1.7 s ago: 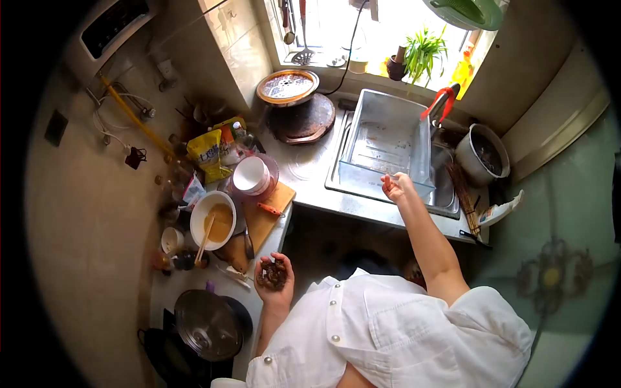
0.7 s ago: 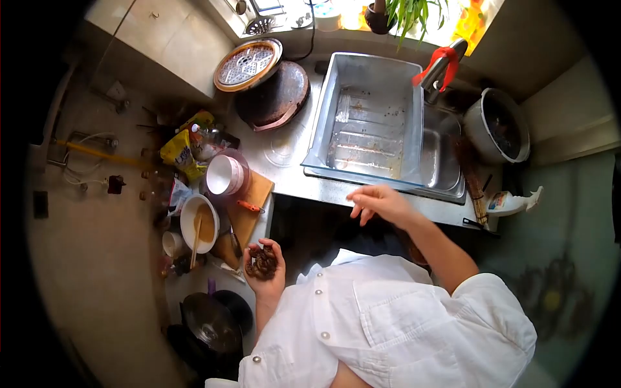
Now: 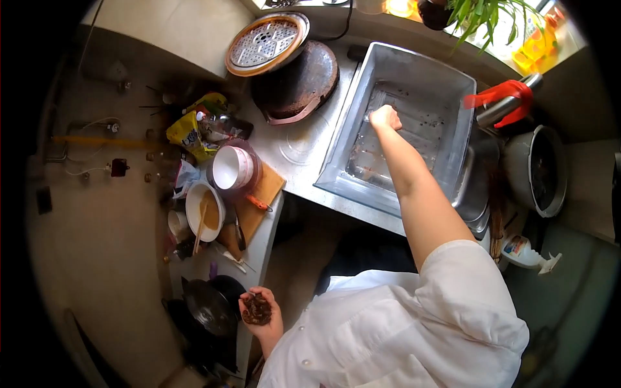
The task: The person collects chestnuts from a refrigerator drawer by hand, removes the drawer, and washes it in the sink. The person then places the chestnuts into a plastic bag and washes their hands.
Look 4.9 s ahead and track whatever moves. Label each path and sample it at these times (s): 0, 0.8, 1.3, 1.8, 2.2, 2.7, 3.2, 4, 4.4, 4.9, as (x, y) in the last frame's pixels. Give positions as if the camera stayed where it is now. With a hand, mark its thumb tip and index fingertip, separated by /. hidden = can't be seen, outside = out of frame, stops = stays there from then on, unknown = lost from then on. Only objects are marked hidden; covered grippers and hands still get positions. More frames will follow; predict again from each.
clear plastic refrigerator drawer: (406, 131) (406, 131) (406, 131) (406, 131) (406, 131) (403, 136) (405, 147) (423, 167) (433, 165) (485, 152)
handful of brown chestnuts: (256, 308) (271, 278) (322, 285) (323, 289) (301, 286) (257, 295) (258, 294) (259, 293) (263, 293) (264, 295)
small clear plastic wrapper: hidden (409, 130) (447, 294) hidden hidden hidden hidden hidden hidden hidden
left hand: (241, 300)/(242, 296) (259, 263)/(261, 261) (324, 265)/(329, 268) (326, 269)/(331, 273) (296, 264)/(302, 265) (241, 279)/(244, 277) (243, 278)/(247, 277) (246, 276)/(250, 276) (250, 276)/(255, 278) (250, 275)/(255, 278)
right hand: (376, 115)/(381, 115) (436, 141)/(431, 135) (446, 307)/(446, 304) (438, 299)/(438, 297) (473, 274)/(480, 268) (383, 218)/(387, 210) (400, 236)/(406, 241) (509, 230)/(480, 234) (520, 254)/(499, 258) (538, 265)/(528, 251)

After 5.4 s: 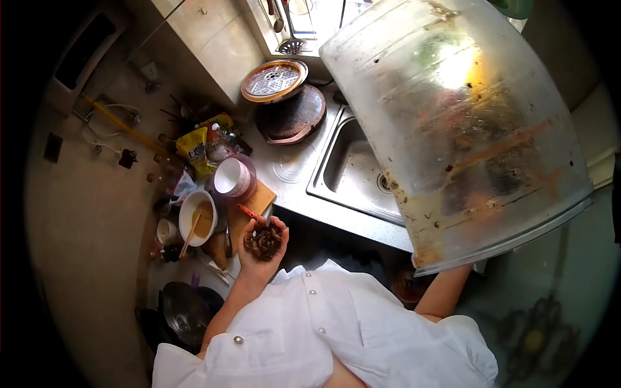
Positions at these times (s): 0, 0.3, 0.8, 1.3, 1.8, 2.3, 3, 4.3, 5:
clear plastic refrigerator drawer: (458, 136) (415, 136) (378, 168) (357, 171) (374, 149) (373, 146) (365, 156) stops
handful of brown chestnuts: (262, 241) (257, 244) (242, 253) (236, 251) (245, 243) (250, 242) (257, 240) (267, 233) (264, 241)
left hand: (254, 220)/(259, 221) (248, 224)/(253, 224) (231, 237)/(235, 234) (227, 237)/(230, 234) (235, 229)/(239, 226) (240, 228)/(243, 225) (246, 224)/(251, 222) (255, 219)/(258, 215) (252, 228)/(255, 224)
right hand: (501, 204)/(489, 191) (508, 195)/(493, 188) (438, 144)/(424, 170) (370, 182)/(378, 179) (361, 188)/(364, 187) (363, 187)/(361, 187) (363, 186)/(367, 172) (428, 118)/(427, 125) (409, 136)/(408, 138)

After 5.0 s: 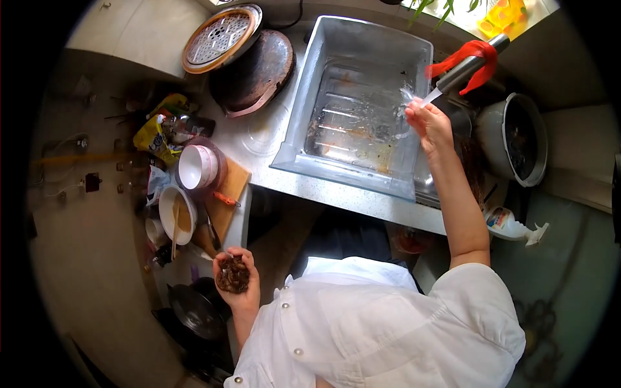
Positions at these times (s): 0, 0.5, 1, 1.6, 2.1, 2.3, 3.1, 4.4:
handful of brown chestnuts: (233, 275) (233, 275) (231, 280) (234, 294) (252, 369) outside outside outside
left hand: (217, 261)/(218, 257) (216, 262)/(219, 261) (215, 268)/(217, 267) (218, 290)/(221, 288) (242, 369)/(242, 368) outside outside outside
right hand: (416, 98)/(413, 100) (435, 135)/(442, 116) (424, 153)/(420, 144) (384, 151)/(380, 131) (216, 315)/(202, 312) (205, 359)/(195, 359) outside outside

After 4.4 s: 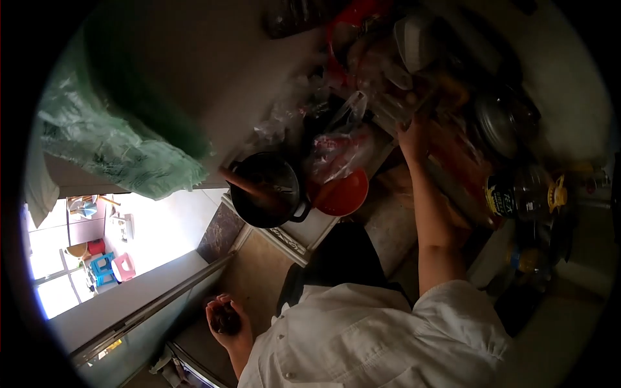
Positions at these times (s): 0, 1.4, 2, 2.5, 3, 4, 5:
handful of brown chestnuts: (225, 318) (237, 327) (236, 332) (235, 324) (240, 322) (241, 326) (232, 340)
crumpled clear plastic bag: (342, 147) (333, 151) (437, 51) outside outside outside outside
translucent white plastic bag: (286, 112) (286, 112) (286, 112) (286, 112) (286, 112) (305, 91) (294, 235)
left hand: (209, 308)/(209, 306) (221, 318)/(221, 316) (220, 321)/(219, 320) (218, 314)/(217, 312) (223, 312)/(223, 310) (224, 318)/(225, 317) (217, 330)/(218, 332)
right hand: (401, 125)/(411, 111) (360, 140)/(363, 136) (488, 87)/(487, 87) (541, 14)/(544, 17) outside (340, 74)/(335, 64) (317, 190)/(293, 170)

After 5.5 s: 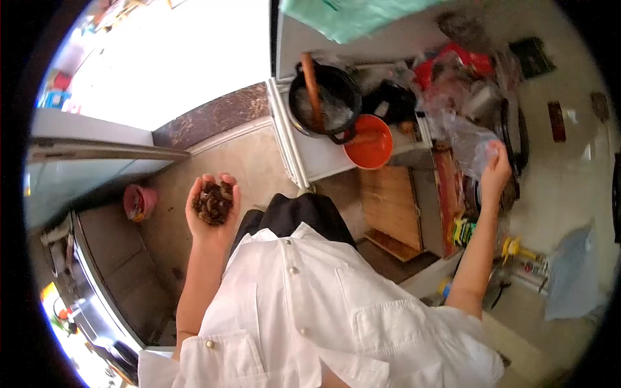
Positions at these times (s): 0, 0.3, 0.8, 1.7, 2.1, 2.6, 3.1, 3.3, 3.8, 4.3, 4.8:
handful of brown chestnuts: (213, 202) (231, 187) (237, 187) (247, 192) (244, 197) (200, 252) (169, 357) (159, 361) (129, 367) (105, 353) (103, 349)
translucent white plastic bag: (469, 144) (452, 158) (487, 152) (475, 219) (379, 176) (219, 224) (127, 337) (101, 312) (81, 306) (113, 366) (94, 352)
left hand: (201, 184)/(207, 184) (220, 165)/(226, 164) (227, 161)/(234, 163) (239, 168)/(244, 169) (230, 173)/(235, 176) (184, 245)/(187, 246) (162, 358)/(161, 358) (156, 364)/(153, 364) (130, 371)/(127, 370) (106, 356)/(104, 356) (107, 355)/(105, 354)
right hand: (492, 154)/(493, 141) (514, 155)/(510, 146) (568, 183)/(569, 173) (527, 280)/(540, 254) (460, 203)/(455, 200) (247, 182)/(238, 185) (102, 325)/(102, 333) (75, 308)/(78, 312) (87, 310)/(89, 310) (77, 339)/(79, 343) (76, 293)/(77, 296)

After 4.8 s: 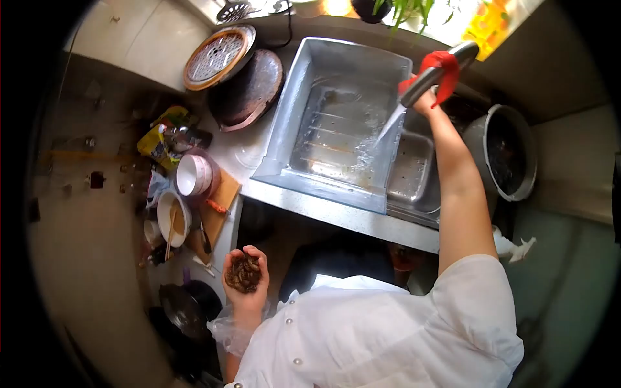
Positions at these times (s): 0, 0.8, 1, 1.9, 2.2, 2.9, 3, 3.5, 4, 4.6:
handful of brown chestnuts: (244, 274) (235, 252) (221, 256) (188, 288) (199, 307) (205, 285) (203, 281) (228, 254) (241, 251) (236, 267)
translucent white plastic bag: (238, 330) (223, 308) (201, 315) (191, 272) (185, 279) (180, 286) (187, 285) (188, 278) (216, 253) (206, 267)
left hand: (230, 256)/(232, 253) (220, 237)/(225, 238) (208, 241)/(210, 242) (178, 279)/(178, 278) (190, 297)/(190, 297) (192, 272)/(193, 269) (190, 270)/(191, 264) (215, 245)/(218, 239) (226, 243)/(230, 238) (217, 269)/(228, 257)
right hand: (411, 89)/(406, 81) (249, 294)/(231, 273) (210, 320)/(203, 311) (207, 282)/(197, 277) (183, 266)/(178, 267) (152, 265)/(165, 258) (157, 261)/(175, 257) (163, 252)/(180, 256) (162, 256)/(172, 259) (155, 255)/(163, 257)

